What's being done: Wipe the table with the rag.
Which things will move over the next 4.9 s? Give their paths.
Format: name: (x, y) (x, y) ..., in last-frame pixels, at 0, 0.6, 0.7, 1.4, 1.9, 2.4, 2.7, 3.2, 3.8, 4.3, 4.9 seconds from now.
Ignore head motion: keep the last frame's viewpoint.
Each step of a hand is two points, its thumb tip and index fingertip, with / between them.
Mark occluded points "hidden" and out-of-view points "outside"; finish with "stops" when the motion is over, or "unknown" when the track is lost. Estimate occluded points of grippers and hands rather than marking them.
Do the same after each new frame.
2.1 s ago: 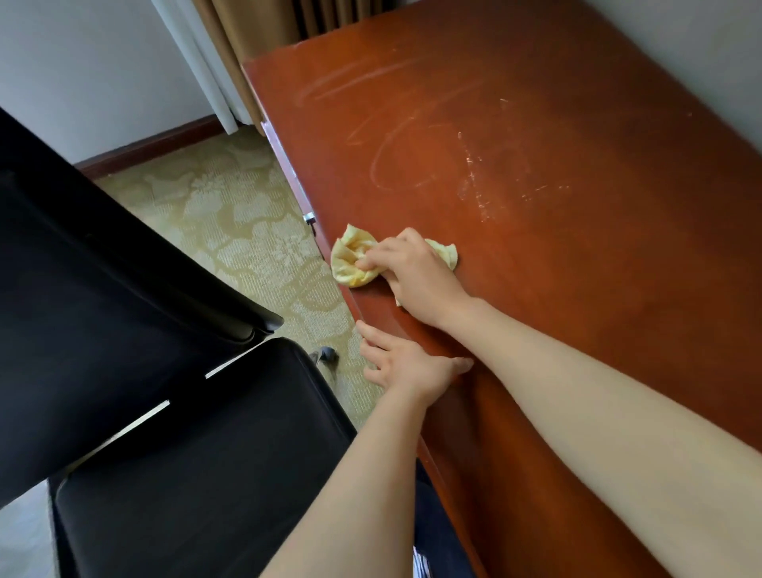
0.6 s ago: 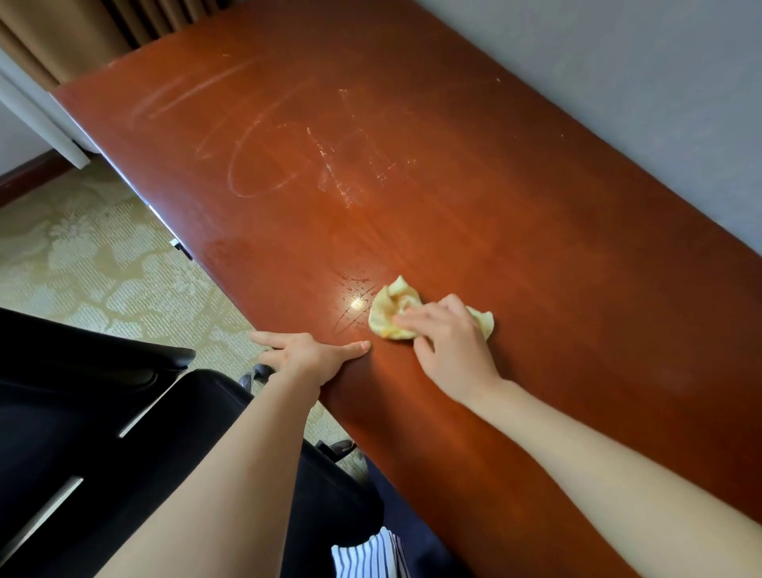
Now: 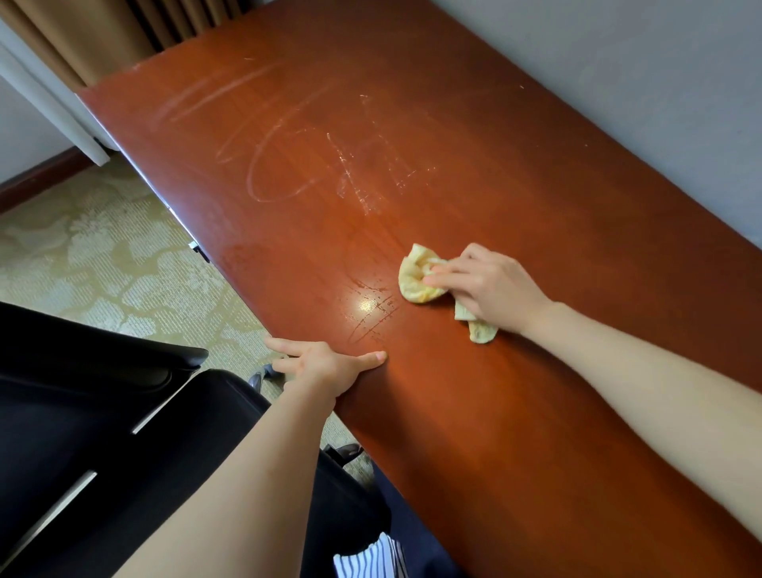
yellow rag: (439, 285) (433, 272) (428, 288) (428, 294) (424, 316) (380, 387) (419, 379) (513, 289) (596, 168) (519, 151) (622, 182)
left hand: (381, 346)/(259, 337) (380, 350)/(261, 345) (381, 354)/(259, 348) (383, 355)/(283, 289) (378, 354)/(288, 290) (343, 375)/(324, 275) (386, 369)/(386, 262) (442, 312)/(462, 218) (469, 229)/(516, 158) (448, 220)/(497, 159) (459, 236)/(504, 158)
right hand: (451, 284)/(430, 276) (438, 287)/(418, 267) (435, 300)/(415, 281) (435, 303)/(412, 286) (429, 326)/(403, 308) (387, 418)/(362, 391) (425, 405)/(409, 377) (523, 307)/(511, 277) (610, 165)/(606, 149) (523, 161)/(511, 143) (631, 189)/(622, 173)

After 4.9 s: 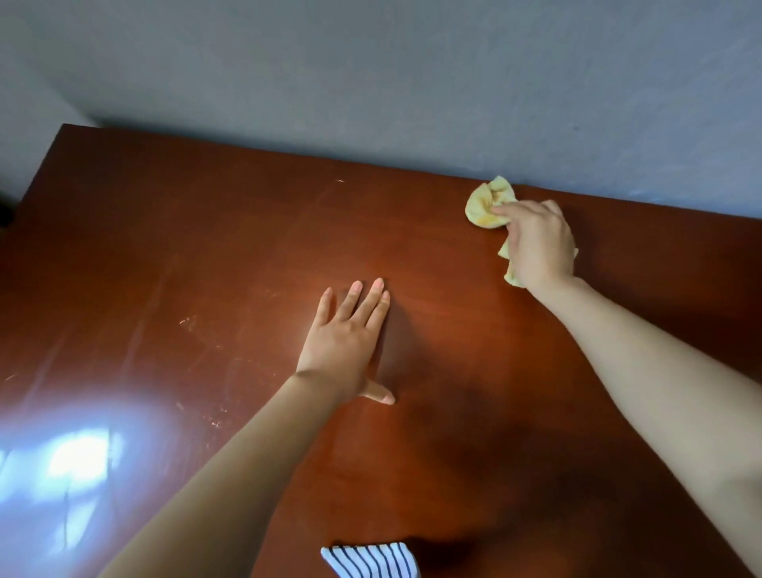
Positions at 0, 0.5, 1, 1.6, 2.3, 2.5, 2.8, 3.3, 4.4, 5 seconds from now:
yellow rag: (505, 218) (421, 209) (407, 399) (354, 407) (314, 454) (335, 527) (336, 532) (244, 407) (396, 351) (336, 266)
left hand: (399, 393)/(385, 280) (397, 379)/(384, 274) (381, 476)/(343, 393) (323, 541)/(203, 494) (313, 557)/(202, 489) (299, 576)/(204, 488) outside/(218, 488) outside/(209, 497) (349, 479)/(265, 382) (347, 456)/(274, 354)
right hand: (519, 223)/(499, 206) (429, 221)/(402, 210) (418, 424)/(390, 413) (369, 410)/(341, 412) (325, 464)/(290, 461) (356, 543)/(320, 552) (361, 523)/(327, 542) (250, 400)/(220, 402) (428, 359)/(384, 353) (338, 272)/(316, 259)

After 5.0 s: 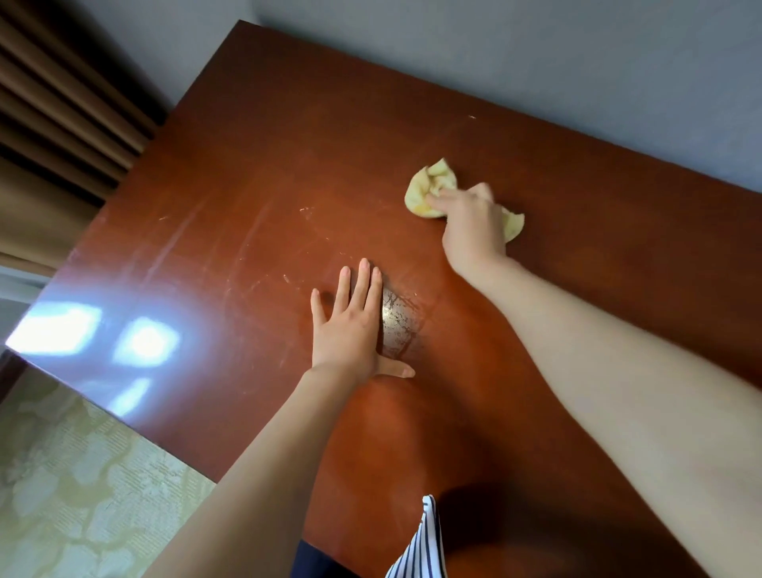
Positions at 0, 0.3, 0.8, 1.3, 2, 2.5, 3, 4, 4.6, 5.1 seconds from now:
yellow rag: (449, 198) (425, 267) (483, 344) (545, 207) (450, 141) (493, 258) (576, 139) (428, 244) (386, 415) (360, 469)
left hand: (415, 373)/(372, 263) (410, 370)/(369, 262) (419, 365)/(392, 250) (447, 324)/(417, 209) (437, 313)/(408, 200) (437, 316)/(410, 203) (446, 316)/(417, 201) (421, 347)/(364, 270) (350, 478)/(253, 425) (300, 482)/(187, 424)
right hand: (451, 203)/(431, 187) (429, 290)/(404, 274) (509, 369)/(473, 347) (556, 220)/(532, 193) (463, 154)/(432, 132) (523, 281)/(484, 255) (589, 166)/(565, 129) (441, 263)/(405, 235) (411, 423)/(354, 409) (375, 474)/(337, 479)

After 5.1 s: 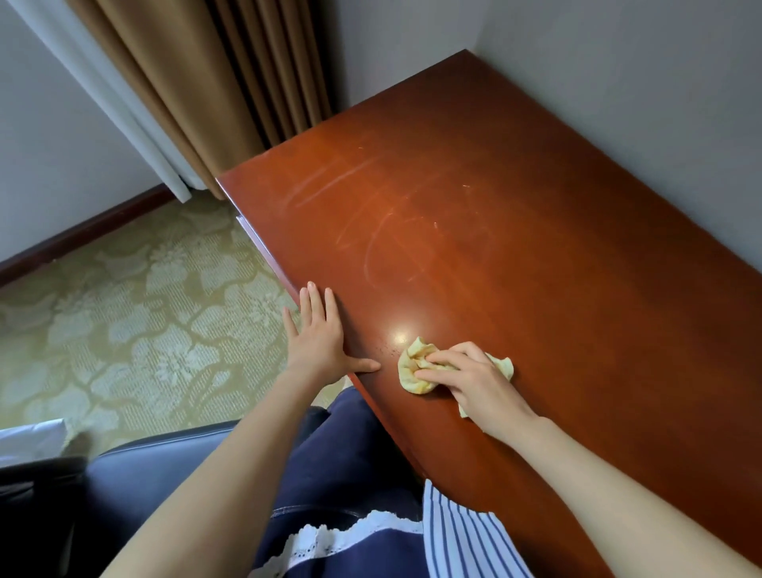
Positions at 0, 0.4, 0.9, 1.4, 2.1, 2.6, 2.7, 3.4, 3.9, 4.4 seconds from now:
yellow rag: (438, 369) (364, 298) (393, 344) (387, 377) (332, 288) (443, 367) (451, 372) (396, 254) (431, 311) (453, 355)
left hand: (384, 364)/(324, 285) (356, 355)/(308, 275) (354, 353)/(303, 287) (316, 362)/(283, 303) (308, 320)/(278, 280) (376, 317)/(309, 264) (385, 320)/(314, 264) stops
right hand: (447, 379)/(418, 369) (367, 304)/(347, 299) (406, 360)/(378, 350) (407, 375)/(374, 381) (343, 298)/(316, 290) (465, 384)/(428, 370) (471, 389)/(437, 375) (402, 254)/(384, 251) (440, 327)/(417, 315) (464, 356)/(440, 346)

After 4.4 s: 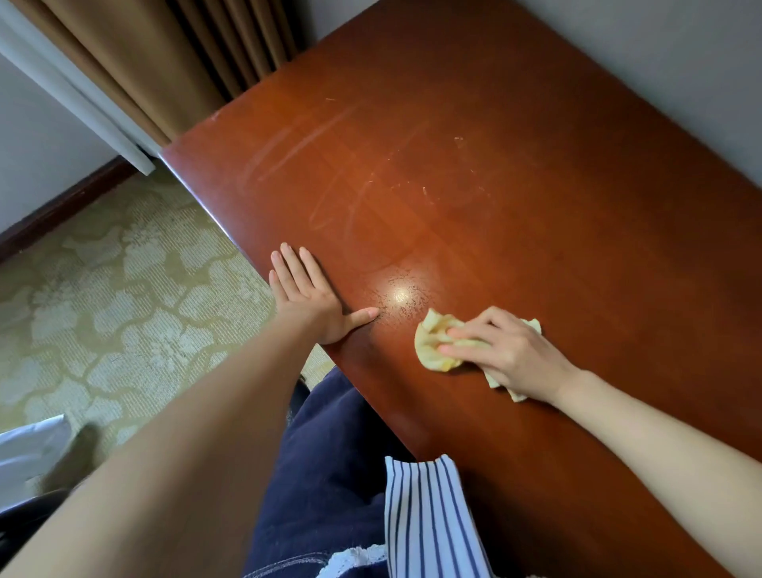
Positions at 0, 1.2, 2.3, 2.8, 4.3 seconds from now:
yellow rag: (461, 346) (421, 259) (331, 190) (411, 284) (483, 274)
left hand: (383, 305)/(295, 249) (384, 294)/(296, 243) (385, 299)/(296, 244) (380, 303)/(294, 245) (434, 237)/(454, 143)
right hand: (473, 344)/(446, 338) (409, 303)/(391, 268) (346, 200)/(306, 196) (436, 304)/(389, 291) (496, 302)/(464, 270)

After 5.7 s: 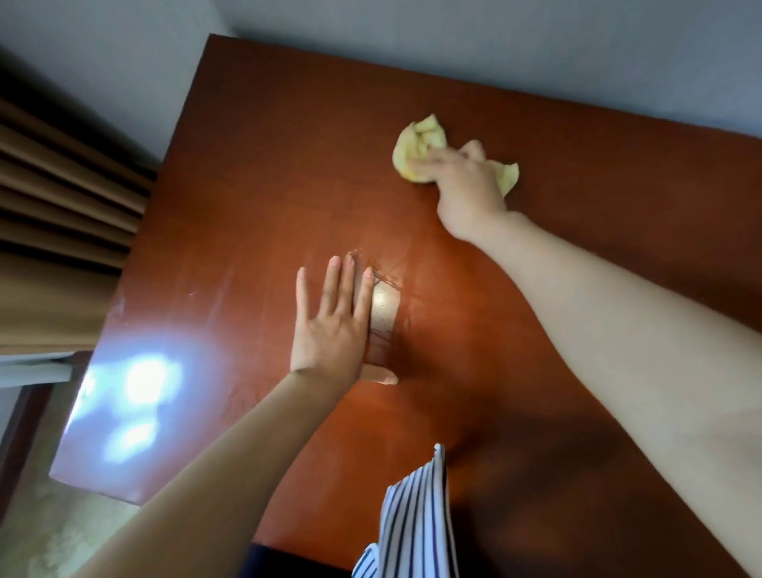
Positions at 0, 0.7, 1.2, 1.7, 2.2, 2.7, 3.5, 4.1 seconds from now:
yellow rag: (438, 156) (316, 345) (184, 470) (285, 449) (173, 392) (205, 489) (143, 392) (222, 463)
left hand: (403, 368)/(367, 258) (205, 404)/(185, 313) (135, 471)/(82, 362) (128, 484)/(69, 371) (119, 484)/(67, 371) (96, 479)/(65, 372) (95, 473)/(68, 368) (92, 473)/(63, 371)
right hand: (451, 170)/(409, 148) (324, 378)/(289, 342) (174, 496)/(155, 472) (285, 455)/(281, 422) (170, 414)/(150, 373) (247, 504)/(180, 494) (161, 427)/(116, 383) (269, 483)/(196, 455)

